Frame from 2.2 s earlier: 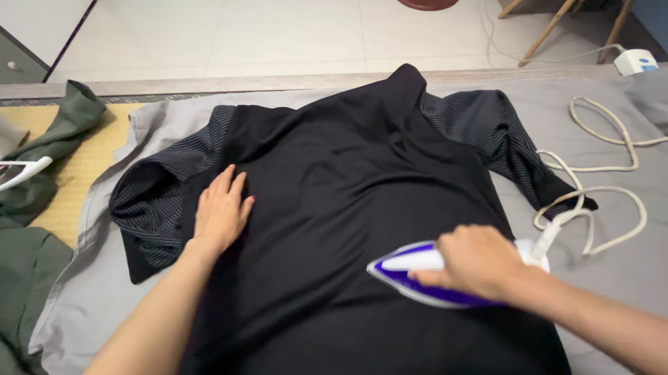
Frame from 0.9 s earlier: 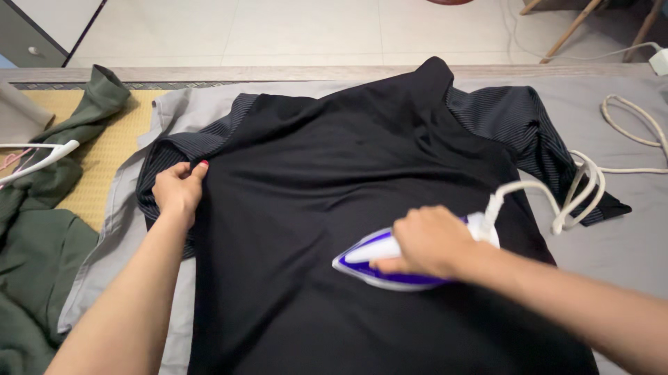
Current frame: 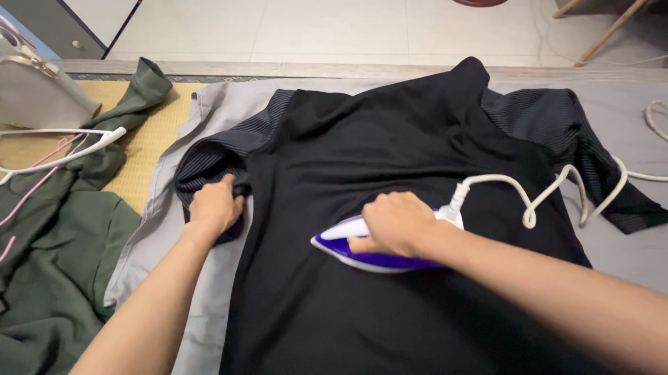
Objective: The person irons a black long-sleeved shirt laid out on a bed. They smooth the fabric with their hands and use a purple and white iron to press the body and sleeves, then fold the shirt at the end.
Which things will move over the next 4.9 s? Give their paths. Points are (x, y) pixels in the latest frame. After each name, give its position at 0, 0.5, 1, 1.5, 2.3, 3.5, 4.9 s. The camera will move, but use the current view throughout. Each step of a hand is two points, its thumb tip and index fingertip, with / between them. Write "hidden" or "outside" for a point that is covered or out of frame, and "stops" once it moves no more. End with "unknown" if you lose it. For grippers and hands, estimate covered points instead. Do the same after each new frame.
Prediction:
purple and white iron: (386, 240) (410, 289) (406, 289) (376, 255) (330, 259) (303, 226) (327, 255)
black shirt with striped sleeves: (402, 187) (400, 212) (396, 210) (395, 199) (398, 198) (403, 208) (408, 214)
left hand: (242, 200)/(229, 176) (199, 196)/(187, 176) (253, 165)/(237, 163) (247, 166)/(240, 168) (247, 167)/(238, 168) (251, 173)/(242, 168) (246, 205)/(239, 207)
right hand: (352, 243)/(387, 230) (379, 305)/(406, 284) (379, 306)/(416, 288) (343, 267)/(378, 245) (286, 265)/(325, 245) (256, 225)/(290, 210) (286, 267)/(322, 243)

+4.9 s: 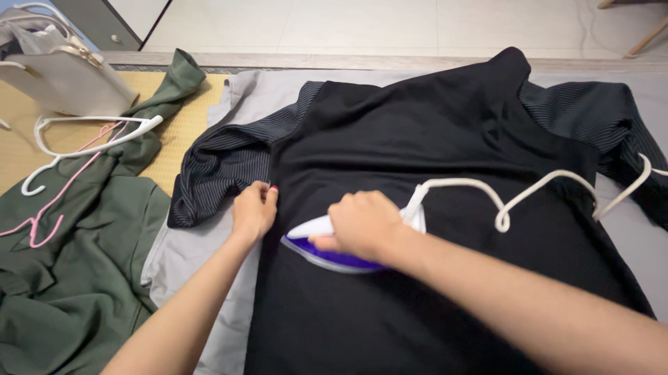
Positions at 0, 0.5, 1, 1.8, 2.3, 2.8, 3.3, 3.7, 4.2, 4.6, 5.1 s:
purple and white iron: (353, 236) (389, 221) (411, 304) (458, 195) (492, 282) (542, 282) (543, 196) (559, 227) (606, 305) (577, 238) (613, 234)
left hand: (274, 189)/(267, 190) (272, 210)/(262, 211) (326, 243)/(323, 211) (324, 240)/(313, 206) (348, 245)/(337, 208) (346, 245)/(336, 207) (346, 247)/(337, 210) (346, 248)/(336, 210) (344, 249)/(335, 212) (343, 251)/(334, 213) (340, 254)/(332, 217)
right hand: (313, 245)/(348, 226) (351, 209)/(389, 201) (377, 322)/(421, 305) (423, 176)/(463, 181) (456, 285)/(497, 272) (509, 284)/(542, 264) (513, 179)/(549, 183) (531, 213)/(572, 226) (575, 302)/(612, 288) (549, 218)/(590, 225) (607, 191)/(620, 202)

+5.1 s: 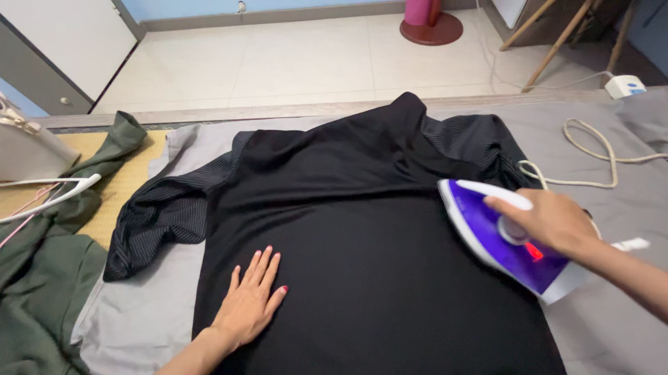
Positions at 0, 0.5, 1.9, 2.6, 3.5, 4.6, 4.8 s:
purple and white iron: (508, 237) (597, 199) (625, 213) stops
black shirt with striped sleeves: (350, 242) (350, 242) (353, 243) (355, 247) (367, 249) (365, 273) (365, 274)
left hand: (283, 290)/(274, 254) (284, 290)/(275, 253) (233, 265)/(205, 254) (181, 282)/(178, 291) (200, 294)/(190, 304) (206, 331)/(186, 324) (205, 328)/(184, 326)
right hand: (491, 202)/(510, 209) (606, 206)/(620, 213) (544, 256)/(539, 262) (545, 255)/(545, 261) (538, 275)/(540, 283) (541, 307)/(560, 317) (537, 319)/(556, 313)

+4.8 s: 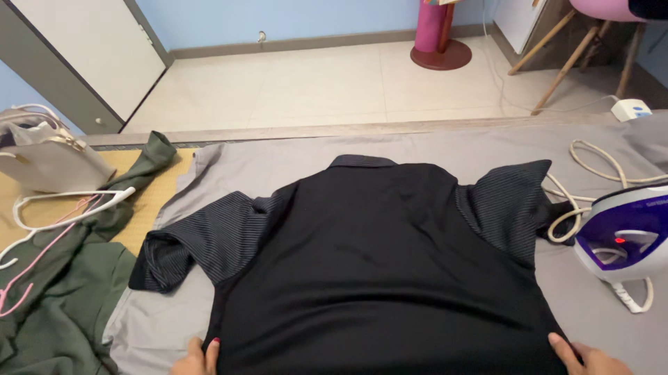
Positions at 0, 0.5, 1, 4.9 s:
purple and white iron: (626, 231) (626, 231) (627, 227) (430, 311)
left hand: (221, 335)/(201, 333) (221, 339)/(204, 334) (232, 323)/(217, 300) unknown
right hand: (548, 336)/(568, 330) (579, 310)/(610, 311) (623, 235)/(622, 243) (393, 325)/(424, 306)

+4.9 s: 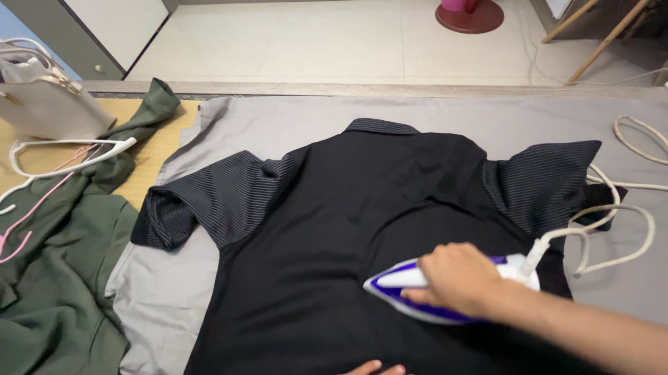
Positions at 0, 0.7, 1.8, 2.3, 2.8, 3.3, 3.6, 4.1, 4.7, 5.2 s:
purple and white iron: (451, 288) (410, 259) (376, 255) (351, 299) (324, 253) (314, 281) (300, 308) (285, 258) (284, 315) (368, 311)
black shirt with striped sleeves: (381, 260) (381, 260) (381, 278) (384, 255) (378, 270) (387, 269) (387, 266) (387, 261) (385, 269) (386, 262)
right hand: (406, 298)/(440, 281) (367, 252)/(398, 240) (331, 244)/(363, 234) (305, 323)/(338, 297) (280, 257)/(309, 239) (268, 294)/(299, 273) (254, 334)/(281, 309) (236, 265)/(263, 249) (231, 345)/(261, 323) (322, 339)/(359, 318)

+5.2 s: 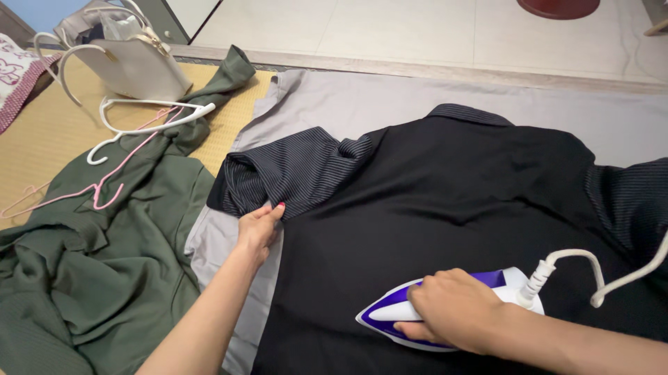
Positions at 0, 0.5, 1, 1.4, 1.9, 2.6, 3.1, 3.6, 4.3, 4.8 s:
purple and white iron: (449, 309) (370, 278) (379, 250) (456, 311) (480, 260) (598, 332) (651, 315) (612, 279) (571, 261) (587, 290)
left hand: (282, 205)/(283, 209) (285, 209)/(277, 203) (298, 221)/(301, 214) (348, 271)/(346, 241) (355, 277)/(347, 243) (347, 279)/(340, 245) stops
right hand: (398, 330)/(436, 314) (324, 300)/(351, 275) (332, 252)/(359, 236) (405, 324)/(439, 307) (428, 242)/(467, 237) (538, 343)/(581, 327) (584, 312)/(619, 291) (554, 250)/(606, 255) (510, 242)/(556, 240) (524, 272)/(570, 271)

